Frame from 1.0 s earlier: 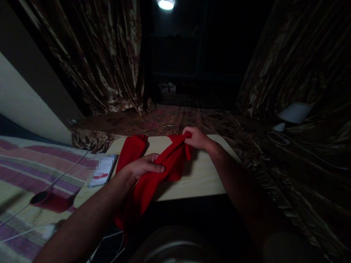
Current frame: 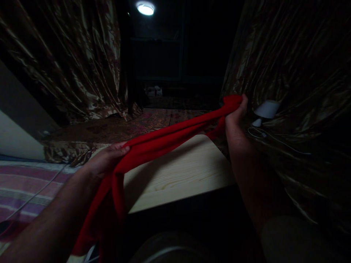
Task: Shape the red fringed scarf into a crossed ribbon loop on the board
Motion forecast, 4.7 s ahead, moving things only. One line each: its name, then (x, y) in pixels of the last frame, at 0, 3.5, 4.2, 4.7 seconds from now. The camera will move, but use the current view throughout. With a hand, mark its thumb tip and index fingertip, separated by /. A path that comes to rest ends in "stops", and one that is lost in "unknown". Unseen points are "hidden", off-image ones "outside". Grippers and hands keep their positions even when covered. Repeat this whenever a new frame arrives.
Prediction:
red fringed scarf: (170, 137) (161, 159) (156, 158) (157, 157)
left hand: (133, 150)/(136, 147) (128, 153)/(128, 153) (126, 156)/(126, 153) (128, 157)/(130, 153)
right hand: (241, 99)/(238, 93) (202, 133)/(202, 133) (167, 158)/(169, 148) (177, 149)/(179, 142)

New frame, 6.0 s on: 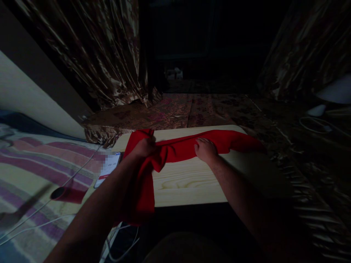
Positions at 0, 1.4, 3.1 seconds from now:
red fringed scarf: (181, 148) (181, 150) (195, 141)
left hand: (158, 149)/(155, 148) (171, 166)/(169, 158) (191, 145)/(191, 141)

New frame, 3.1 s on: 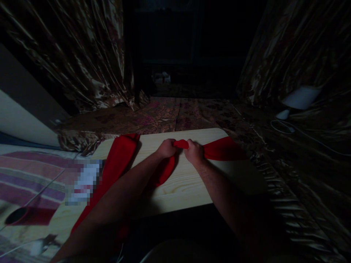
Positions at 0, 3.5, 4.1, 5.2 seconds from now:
red fringed scarf: (182, 145) (174, 137) (172, 138) (175, 137)
left hand: (178, 149)/(177, 145) (144, 164)/(158, 156) (159, 165)/(169, 154) (198, 168)/(198, 164)

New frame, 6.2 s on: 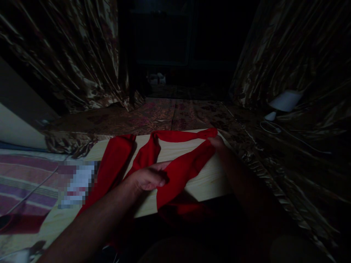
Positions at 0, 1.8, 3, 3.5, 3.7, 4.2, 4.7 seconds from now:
red fringed scarf: (181, 137) (179, 138) (174, 135) (166, 158) (161, 162) (153, 163) (165, 163)
left hand: (163, 185)/(183, 165) (152, 156)/(144, 140) (141, 140)/(151, 133) (100, 125)/(102, 121) (82, 126)/(86, 127) (96, 129)/(101, 125) (149, 137)/(160, 133)

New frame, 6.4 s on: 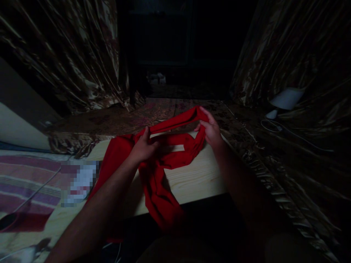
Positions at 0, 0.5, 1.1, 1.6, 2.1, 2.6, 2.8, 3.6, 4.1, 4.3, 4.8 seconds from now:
left hand: (159, 144)/(149, 129) (161, 148)/(157, 129) (157, 153)/(161, 134) (163, 148)/(155, 135) (161, 146)/(163, 143) (156, 151)/(160, 141) (156, 146)/(159, 138) (154, 144)/(154, 143) (155, 143)/(148, 137) (158, 147)/(152, 143) (162, 139)/(159, 131)
right hand: (199, 122)/(200, 109) (207, 133)/(201, 123) (204, 145)/(196, 137) (193, 140)/(190, 133) (197, 142)/(201, 137) (179, 143)/(176, 137) (182, 143)/(183, 141) (186, 150)/(186, 146) (183, 140)/(184, 138) (184, 145)/(185, 143) (193, 140)/(195, 143)

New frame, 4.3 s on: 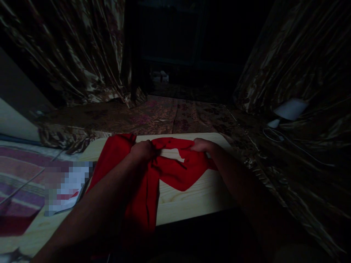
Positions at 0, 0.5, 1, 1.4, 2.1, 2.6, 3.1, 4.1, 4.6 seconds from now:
red fringed scarf: (168, 167) (172, 160) (177, 154) (174, 165) (167, 160) (165, 165) (167, 165) (167, 166) (168, 162)
left hand: (160, 151)/(153, 146) (165, 143)/(162, 134) (179, 166)/(173, 150) (160, 151)/(162, 147) (160, 154)/(157, 165) (153, 152)/(156, 148) (156, 151)/(160, 151) (148, 147)/(151, 143) (152, 148)/(152, 146)
right hand: (188, 150)/(189, 148) (197, 146)/(199, 149) (192, 159)/(192, 163) (178, 153)/(172, 155) (159, 166)/(158, 165) (162, 169)/(159, 168) (157, 160)/(156, 158) (162, 156)/(163, 148) (180, 150)/(172, 136)

